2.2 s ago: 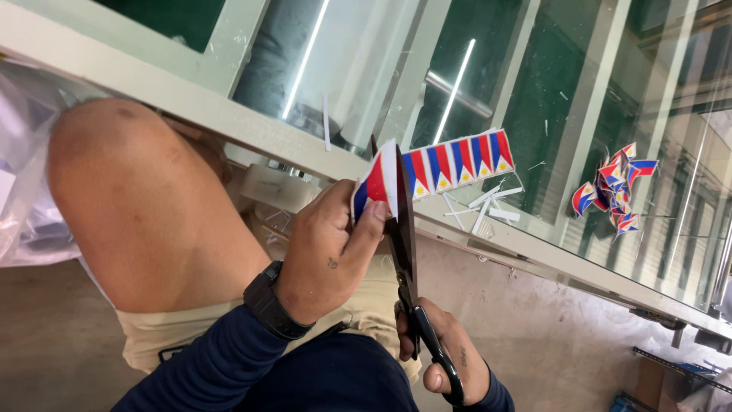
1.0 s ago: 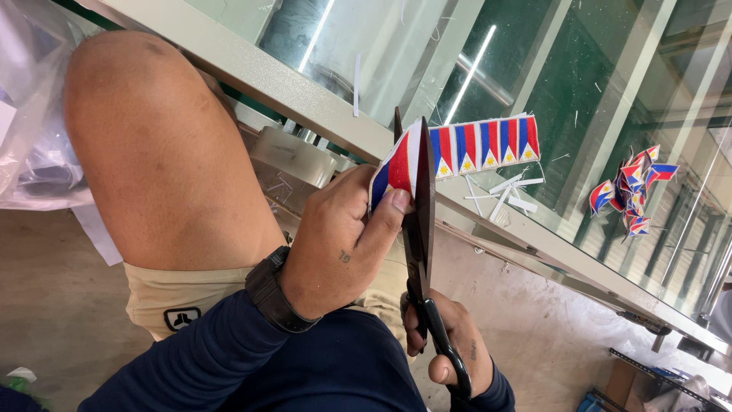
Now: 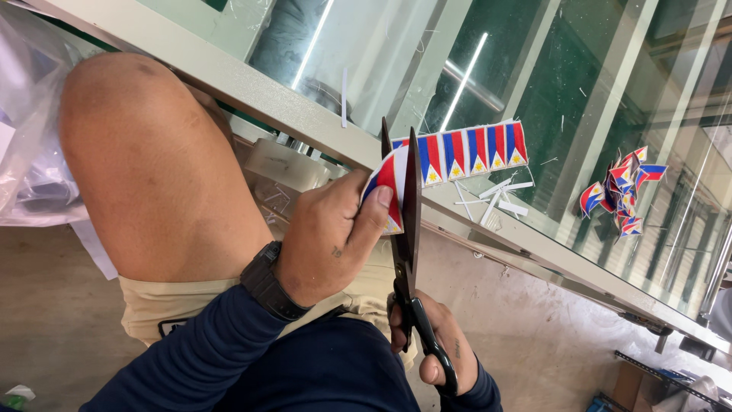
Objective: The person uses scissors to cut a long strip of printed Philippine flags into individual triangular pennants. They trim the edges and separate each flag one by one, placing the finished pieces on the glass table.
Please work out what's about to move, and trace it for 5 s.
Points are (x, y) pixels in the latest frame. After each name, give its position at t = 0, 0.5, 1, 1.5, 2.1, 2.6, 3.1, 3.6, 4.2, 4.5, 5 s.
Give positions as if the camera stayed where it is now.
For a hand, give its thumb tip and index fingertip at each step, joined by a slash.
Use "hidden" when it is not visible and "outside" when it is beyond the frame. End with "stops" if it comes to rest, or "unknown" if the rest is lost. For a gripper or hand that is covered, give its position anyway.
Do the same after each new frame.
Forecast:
large black-handled scissors: (405, 272) (402, 266) (404, 269) (407, 271) (429, 253) (485, 135) (434, 240) (407, 254) (410, 255) stops
Philippine flag patch: (385, 192) (388, 197) (390, 200) (391, 205) (373, 211) (371, 219) (348, 161) (384, 173) (395, 181) stops
left hand: (388, 191)/(390, 189) (392, 197)/(388, 204) (392, 197)/(392, 206) (395, 202)/(392, 209) (383, 208)/(390, 220) (377, 238)/(366, 229) (381, 156)/(393, 165) (414, 160)/(418, 152) (421, 170)/(420, 158) stops
right hand: (432, 368)/(395, 320) (428, 360)/(394, 316) (418, 359)/(400, 324) (415, 361)/(403, 330) (421, 323)/(414, 294) (403, 219)/(427, 197) (455, 336)/(407, 274) (433, 360)/(385, 298) (433, 364)/(390, 304) (434, 363)/(389, 306) (426, 360)/(395, 311)

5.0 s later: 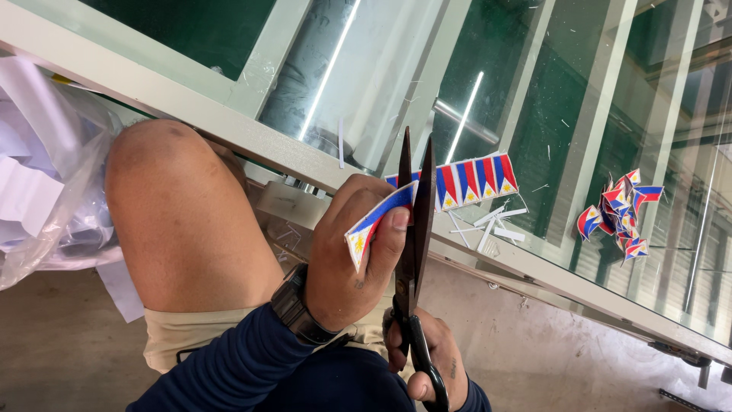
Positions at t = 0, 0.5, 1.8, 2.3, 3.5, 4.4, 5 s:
large black-handled scissors: (406, 288) (406, 290) (691, 284) (552, 324) (435, 313) (405, 296) (402, 291)
strip of Philippine flags: (454, 184) (454, 184) (454, 184) (455, 191) (430, 189) (427, 201) (433, 201)
left hand: (401, 209)/(402, 200) (399, 208)/(402, 198) outside (400, 246)/(410, 209) (372, 221)/(361, 226) (384, 223)/(385, 225) (391, 220)/(390, 227)
right hand: (421, 386)/(395, 340) (416, 377)/(400, 347) (659, 262)/(657, 269) (497, 325)/(507, 326) (397, 356)/(413, 341) (429, 361)/(404, 349) (421, 351)/(398, 340)

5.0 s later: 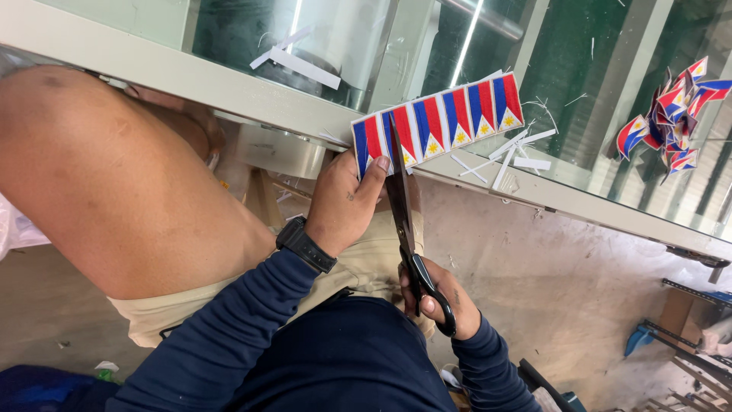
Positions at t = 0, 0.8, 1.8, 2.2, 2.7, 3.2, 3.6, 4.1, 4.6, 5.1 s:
large black-handled scissors: (405, 235) (405, 231) (405, 234) (401, 213) (401, 212) (401, 211) (404, 211) (401, 238) stops
left hand: (385, 157)/(386, 164) (385, 155)/(383, 164) (380, 156)/(382, 170) (380, 160)/(387, 175) (380, 158)/(388, 176) (377, 157)/(387, 178) (377, 157)/(386, 178) (346, 140)/(360, 140) (354, 151)/(357, 148) (358, 153)/(354, 157)
right hand: (427, 302)/(404, 283) (424, 297)/(411, 286) (421, 296)/(409, 287) (435, 280)/(406, 268) (435, 273)/(410, 265) (429, 270)/(414, 266) (426, 267)/(420, 270) (443, 323)/(401, 287) (432, 338)/(401, 287) (422, 334)/(401, 287)

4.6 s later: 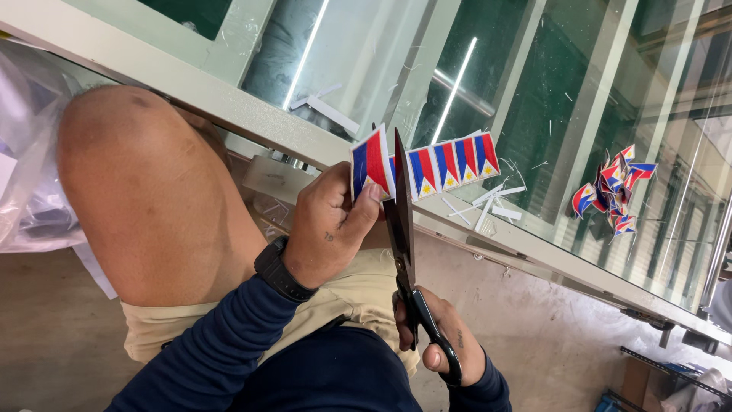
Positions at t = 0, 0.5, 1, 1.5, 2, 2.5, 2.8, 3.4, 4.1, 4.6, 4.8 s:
large black-handled scissors: (405, 270) (403, 268) (406, 269) (407, 271) (406, 272) (402, 268) (403, 266) (406, 271) (406, 272) (459, 192) (463, 179)
Philippine flag patch: (372, 166) (373, 166) (374, 167) (372, 171) (382, 188) (384, 189) (383, 189) (384, 196) (381, 202) (379, 271) (374, 258)
left hand: (375, 186)/(376, 184) (379, 188)/(373, 191) (379, 188)/(380, 191) (379, 188)/(387, 184) (386, 185)/(379, 193) (386, 189)/(374, 195) (386, 187)/(386, 189) (386, 190)/(389, 192) (379, 193)/(388, 192) (381, 270)/(354, 273) (375, 263)/(371, 256)
right hand: (435, 357)/(398, 318) (425, 354)/(397, 318) (421, 352)/(410, 326) (419, 354)/(417, 333) (431, 360)/(398, 318) (421, 354)/(392, 311) (420, 350)/(394, 313) (412, 352)/(401, 322) (411, 350)/(407, 327) (405, 275)/(419, 248) (397, 249)/(418, 228)

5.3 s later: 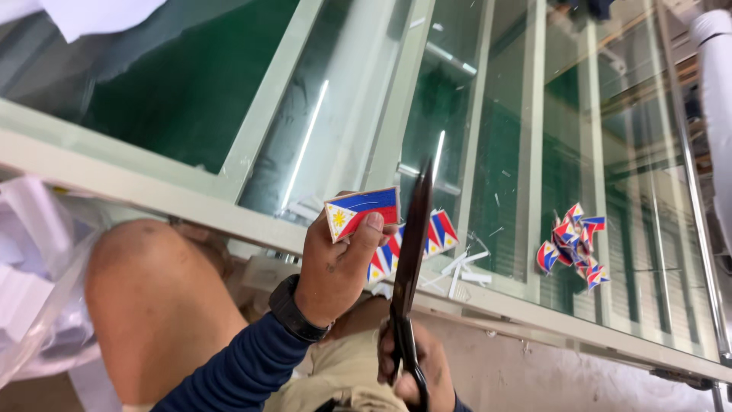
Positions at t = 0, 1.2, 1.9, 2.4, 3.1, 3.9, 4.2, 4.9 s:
large black-handled scissors: (401, 307) (399, 308) (400, 315) (433, 286) outside (485, 354) (420, 395) (390, 357)
strip of Philippine flags: (409, 244) (409, 244) (409, 244) (409, 244) (413, 251) (391, 260) stops
Philippine flag patch: (363, 213) (367, 225) (367, 228) (376, 234) (677, 237) hidden hidden hidden
left hand: (372, 223)/(382, 219) (380, 229)/(392, 224) (381, 231)/(389, 224) (388, 241)/(395, 235) (380, 272)/(374, 264) (352, 290)/(353, 304) (351, 283)/(353, 293) (365, 290)/(367, 289)
right hand: (392, 377)/(385, 339) (405, 393)/(384, 354) (402, 400)/(392, 370) (400, 343)/(408, 323) (687, 255)/(698, 265) (441, 397)/(450, 389) outside outside/(395, 411)

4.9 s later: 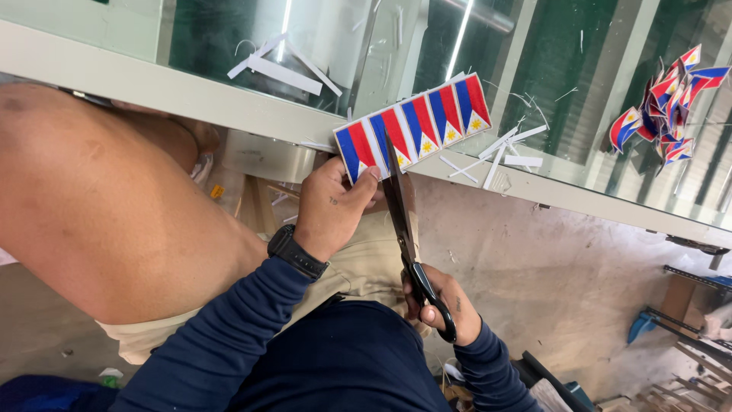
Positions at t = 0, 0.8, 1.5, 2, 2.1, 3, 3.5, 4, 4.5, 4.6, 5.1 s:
large black-handled scissors: (405, 243) (408, 240) (408, 238) (411, 238) (411, 238) (405, 218) (407, 217) (425, 208) (429, 242) (423, 239) (417, 238)
strip of Philippine flags: (413, 128) (411, 131) (410, 131) (410, 130) (409, 132) (414, 140) (413, 138) (437, 133) stops
Philippine flag patch: hidden hidden hidden hidden hidden hidden hidden (355, 175) (359, 158) (351, 137) (359, 123)
left hand: (376, 171)/(379, 167) (381, 172)/(381, 169) (380, 170)/(380, 171) (377, 164)/(380, 169) (375, 159)/(380, 168) (376, 164)/(384, 177) (376, 162)/(384, 176) (365, 195)/(365, 182) (384, 196)/(381, 166) (368, 169)/(379, 154) (367, 149)/(348, 158)
right hand: (427, 311)/(407, 291) (431, 309)/(409, 287) (425, 305)/(416, 292) (424, 301)/(423, 294) (425, 301)/(423, 294) (438, 282)/(416, 273) (431, 275)/(423, 274) (467, 296)/(421, 264) (469, 332)/(408, 279) (459, 334)/(403, 276) (438, 347)/(404, 272)

